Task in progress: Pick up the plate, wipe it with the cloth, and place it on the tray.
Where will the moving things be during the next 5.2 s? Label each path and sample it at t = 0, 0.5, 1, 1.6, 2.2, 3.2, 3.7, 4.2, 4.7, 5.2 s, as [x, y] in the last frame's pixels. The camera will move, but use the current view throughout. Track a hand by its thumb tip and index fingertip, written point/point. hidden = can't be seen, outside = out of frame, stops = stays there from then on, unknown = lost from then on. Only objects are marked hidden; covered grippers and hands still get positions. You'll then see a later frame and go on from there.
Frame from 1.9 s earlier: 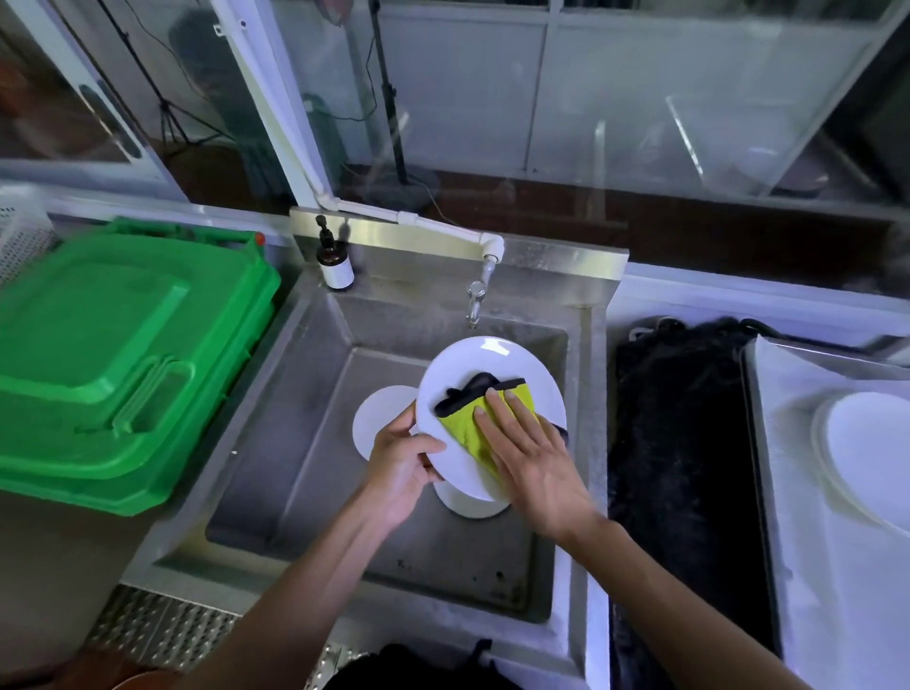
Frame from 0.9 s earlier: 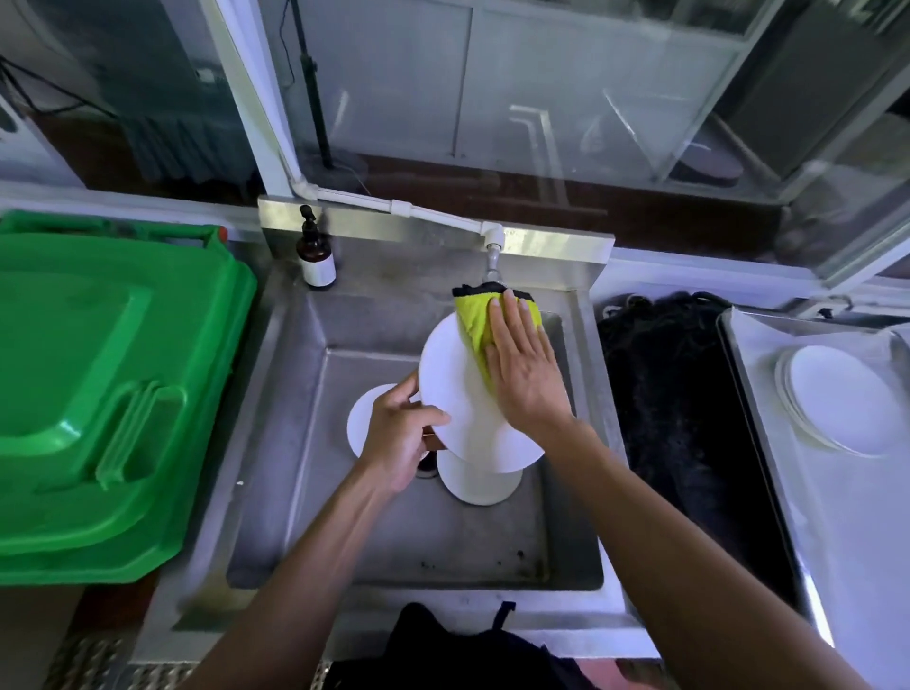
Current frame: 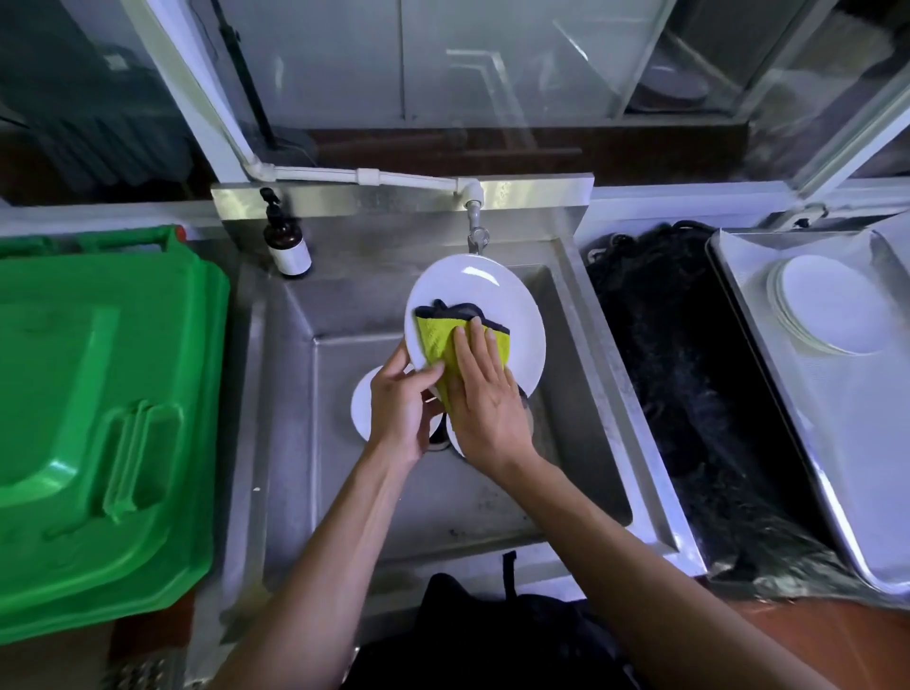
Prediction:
white plate: [475, 333] [453, 327] [467, 364] [488, 397] [487, 376] [491, 368] [478, 399] [474, 397] [501, 368] [469, 371]
yellow cloth with black trim: [459, 341] [476, 353] [508, 337] [444, 365] [508, 352] [544, 379] [542, 380] [537, 367] [567, 348] [527, 368]
left hand: [447, 369]/[442, 333] [426, 383]/[424, 338] [429, 408]/[433, 374] [444, 428]/[452, 395] [451, 423]/[455, 376] [456, 421]/[457, 382] [425, 426]/[440, 396] [422, 399]/[459, 377] [427, 385]/[432, 365] [433, 365]/[450, 373]
right hand: [455, 384]/[465, 329] [470, 386]/[479, 344] [505, 357]/[509, 315] [456, 398]/[440, 356] [497, 380]/[511, 337] [535, 389]/[573, 363] [534, 374]/[550, 340] [530, 373]/[539, 331] [573, 364]/[579, 324] [549, 392]/[541, 341]

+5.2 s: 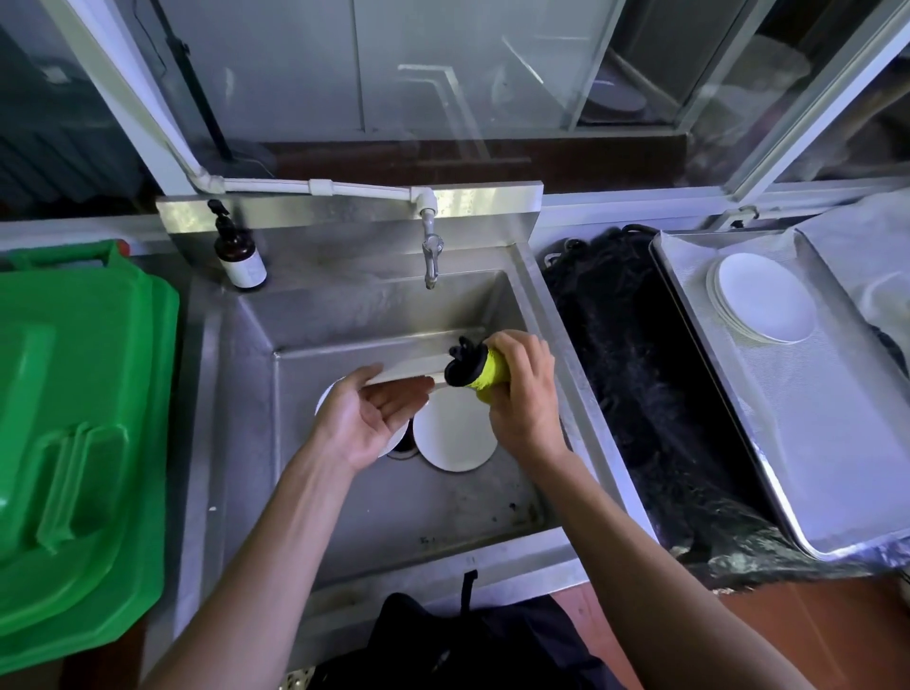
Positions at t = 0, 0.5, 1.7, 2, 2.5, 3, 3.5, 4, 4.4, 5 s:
white plate: [424, 373] [385, 362] [394, 350] [401, 367] [413, 392] [437, 401] [447, 410] [441, 392] [439, 366] [462, 360]
yellow cloth with black trim: [479, 367] [468, 370] [439, 357] [459, 338] [448, 329] [392, 354] [403, 336] [462, 341] [449, 362] [499, 361]
left hand: [388, 369]/[407, 376] [371, 380]/[372, 357] [385, 385]/[388, 357] [381, 404]/[390, 375] [391, 429]/[402, 400] [416, 433]/[426, 402] [424, 432]/[434, 403] [421, 427]/[427, 400] [422, 390]/[429, 370] [434, 388]/[439, 362]
right hand: [502, 389]/[490, 340] [467, 387]/[475, 333] [449, 376]/[462, 339] [469, 348]/[480, 316] [464, 340]/[463, 302] [398, 382]/[386, 343] [425, 349]/[415, 314] [469, 359]/[479, 326] [443, 390]/[455, 353] [504, 382]/[519, 349]

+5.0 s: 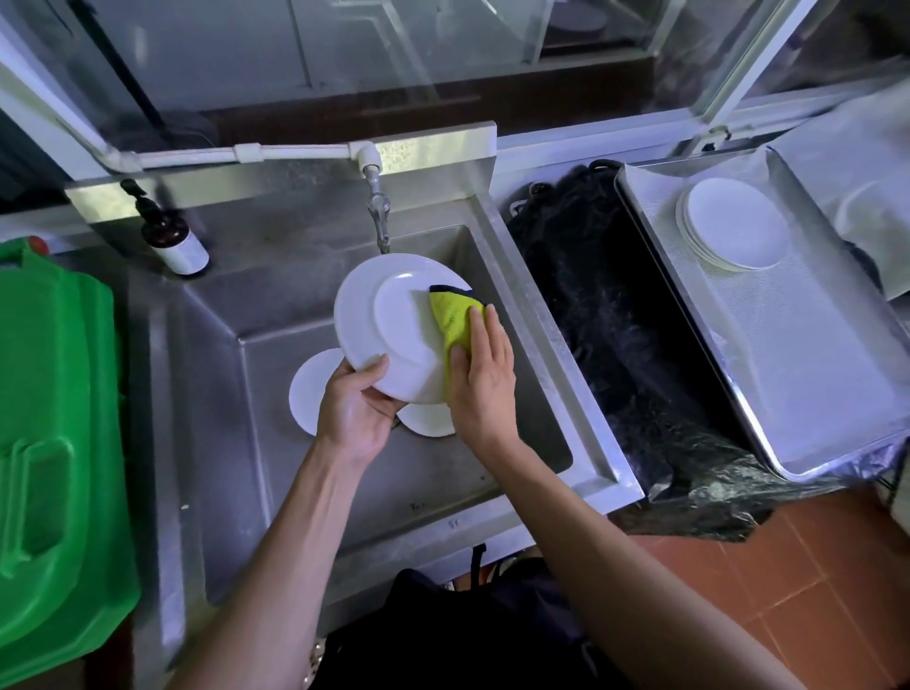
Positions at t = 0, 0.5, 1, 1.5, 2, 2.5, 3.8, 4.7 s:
white plate: [408, 329] [511, 331] [597, 273] [707, 219] [766, 216] [753, 229] [746, 222] [746, 222]
yellow cloth with black trim: [456, 323] [545, 284] [643, 243] [786, 263] [828, 298] [818, 306] [778, 294] [466, 333]
left hand: [389, 360]/[393, 332] [484, 357]/[485, 337] [585, 289]/[596, 284] [681, 240]/[729, 220] [740, 234]/[771, 232] [718, 261]/[758, 244] [688, 283]/[700, 270] [413, 405]/[412, 385]
right hand: [462, 345]/[477, 308] [554, 296]/[554, 265] [652, 242]/[653, 209] [793, 264]/[799, 240] [830, 299]/[834, 280] [822, 310]/[824, 291] [777, 307]/[784, 274] [478, 338]/[457, 313]

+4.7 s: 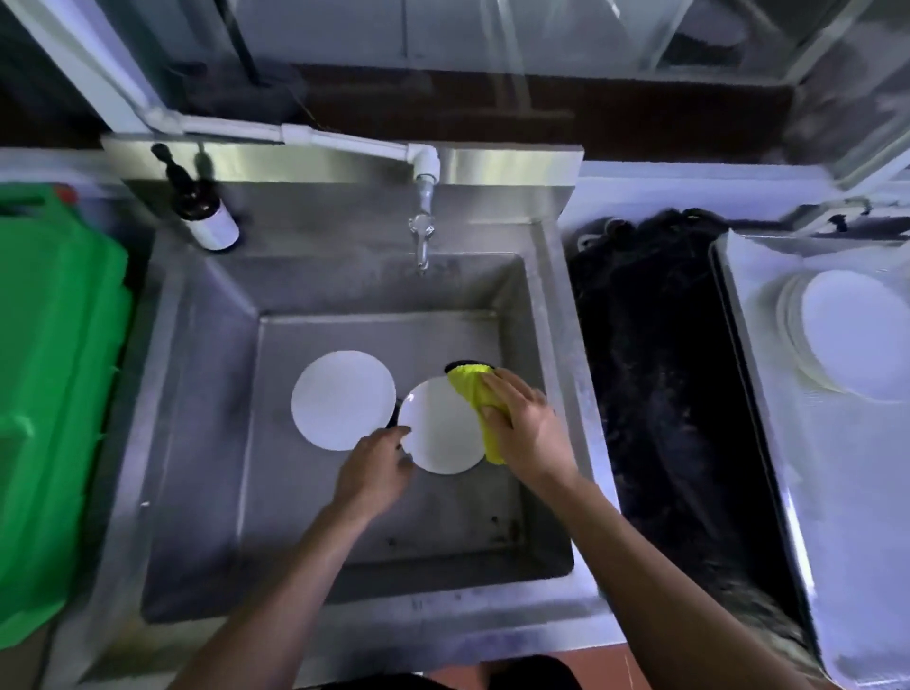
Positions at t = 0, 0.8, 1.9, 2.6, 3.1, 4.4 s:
white plate: [445, 424] [445, 424] [453, 427] [464, 418] [451, 418] [397, 381]
yellow cloth with black trim: [481, 400] [451, 422] [483, 433] [435, 429] [388, 380] [380, 402]
left hand: [406, 456]/[412, 430] [402, 450]/[403, 448] [431, 444]/[430, 417] [420, 466]/[430, 419] [390, 463]/[401, 433] [359, 436]/[362, 398]
right hand: [492, 409]/[476, 374] [458, 429]/[454, 403] [492, 438]/[486, 411] [445, 457]/[433, 425] [398, 424]/[382, 373] [370, 448]/[378, 394]

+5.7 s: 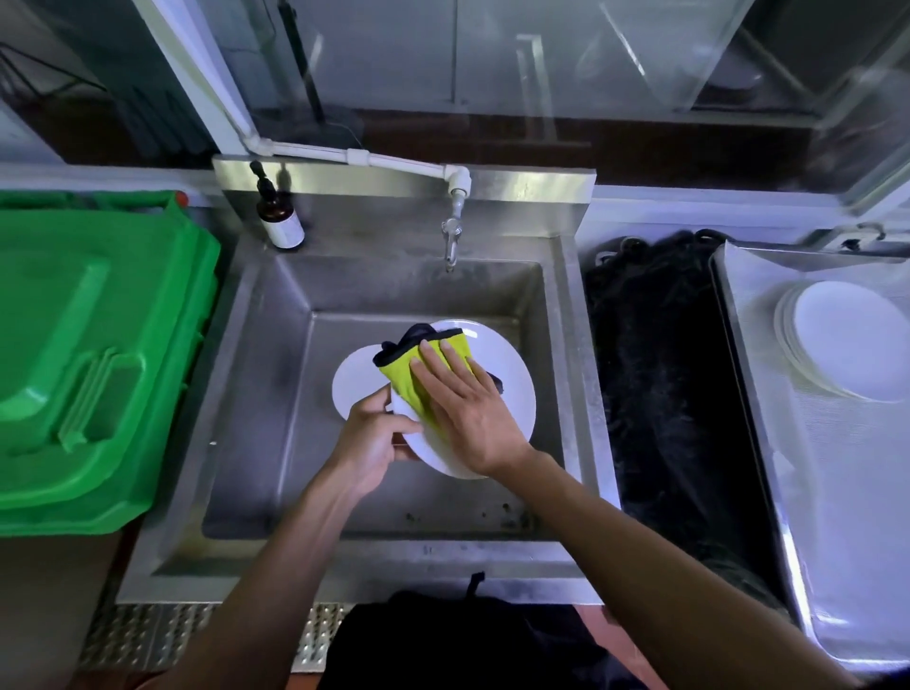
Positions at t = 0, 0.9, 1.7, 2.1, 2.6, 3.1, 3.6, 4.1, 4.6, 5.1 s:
white plate: [462, 398] [466, 373] [468, 369] [469, 364] [478, 403] [489, 389] [490, 365] [469, 340] [483, 345] [478, 338]
yellow cloth with black trim: [424, 364] [466, 377] [516, 380] [529, 379] [530, 360] [539, 354] [535, 348] [517, 371] [499, 343] [499, 350]
left hand: [419, 429]/[429, 397] [438, 425]/[433, 379] [439, 426]/[435, 384] [428, 410]/[429, 379] [429, 409]/[465, 391] [438, 396]/[462, 377] [439, 343]/[467, 384] [446, 351]/[448, 337] [474, 361]/[468, 340] [466, 356]/[461, 335]
right hand: [435, 401]/[419, 358] [463, 405]/[466, 362] [508, 395]/[536, 361] [524, 376]/[535, 344] [526, 373]/[536, 326] [548, 367]/[544, 333] [558, 367]/[554, 326] [535, 383]/[529, 334] [507, 359]/[509, 325] [495, 383]/[498, 343]

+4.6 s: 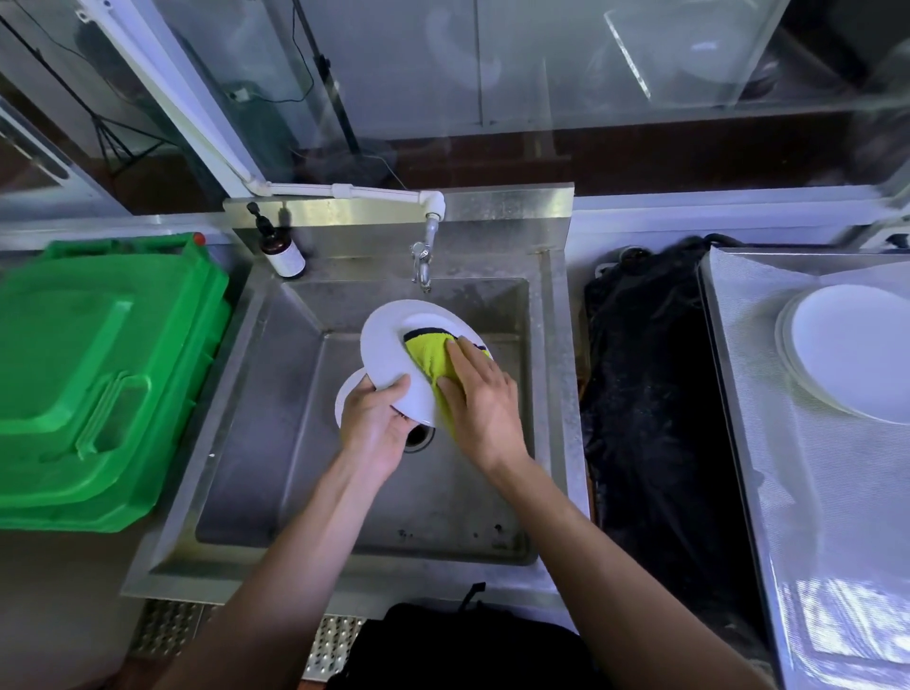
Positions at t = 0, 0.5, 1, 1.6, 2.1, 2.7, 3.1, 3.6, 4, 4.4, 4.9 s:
white plate: [425, 364] [421, 357] [424, 359] [448, 401] [458, 429] [452, 431] [437, 419] [429, 393] [412, 367] [388, 361] [392, 378]
yellow cloth with black trim: [439, 361] [434, 369] [478, 350] [492, 333] [431, 343] [396, 370] [444, 338] [449, 366] [434, 378] [445, 354] [446, 329]
left hand: [413, 380]/[413, 359] [404, 375]/[408, 354] [404, 388]/[410, 358] [413, 435]/[426, 406] [427, 451]/[440, 424] [421, 453]/[434, 427] [416, 448]/[426, 421] [419, 419]/[429, 398] [393, 393]/[405, 370] [363, 387]/[376, 363] [363, 396]/[382, 380]
right hand: [445, 378]/[452, 344] [428, 402]/[435, 362] [486, 374]/[499, 338] [512, 352]/[501, 318] [447, 372]/[436, 329] [415, 393]/[397, 355] [460, 360]/[462, 323] [448, 409]/[456, 358] [427, 412]/[441, 368] [442, 379]/[470, 342] [449, 345]/[470, 309]

